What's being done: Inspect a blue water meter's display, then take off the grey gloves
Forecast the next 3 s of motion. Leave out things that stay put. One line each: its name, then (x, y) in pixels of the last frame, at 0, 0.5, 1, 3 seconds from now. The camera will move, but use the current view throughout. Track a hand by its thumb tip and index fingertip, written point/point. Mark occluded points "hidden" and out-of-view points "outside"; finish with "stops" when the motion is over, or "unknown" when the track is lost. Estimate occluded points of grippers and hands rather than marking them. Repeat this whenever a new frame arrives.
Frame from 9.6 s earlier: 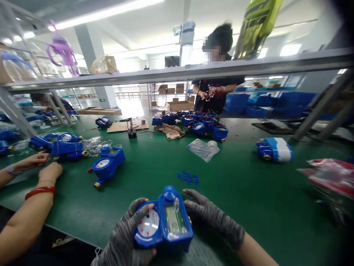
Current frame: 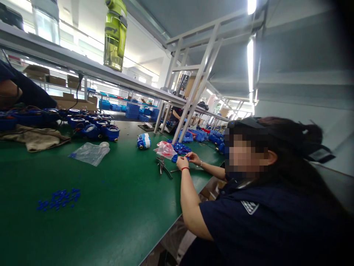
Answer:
grey knit fingerless glove: hidden hidden outside (83, 222)

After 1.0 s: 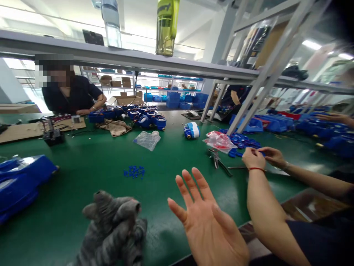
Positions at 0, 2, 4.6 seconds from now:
grey knit fingerless glove: (113, 211) (155, 196) (184, 188)
left hand: (151, 203)/(155, 203) (99, 189)/(95, 184) (176, 232)/(176, 220)
right hand: (212, 199)/(195, 169) (176, 204)/(171, 203) (272, 136)/(251, 146)

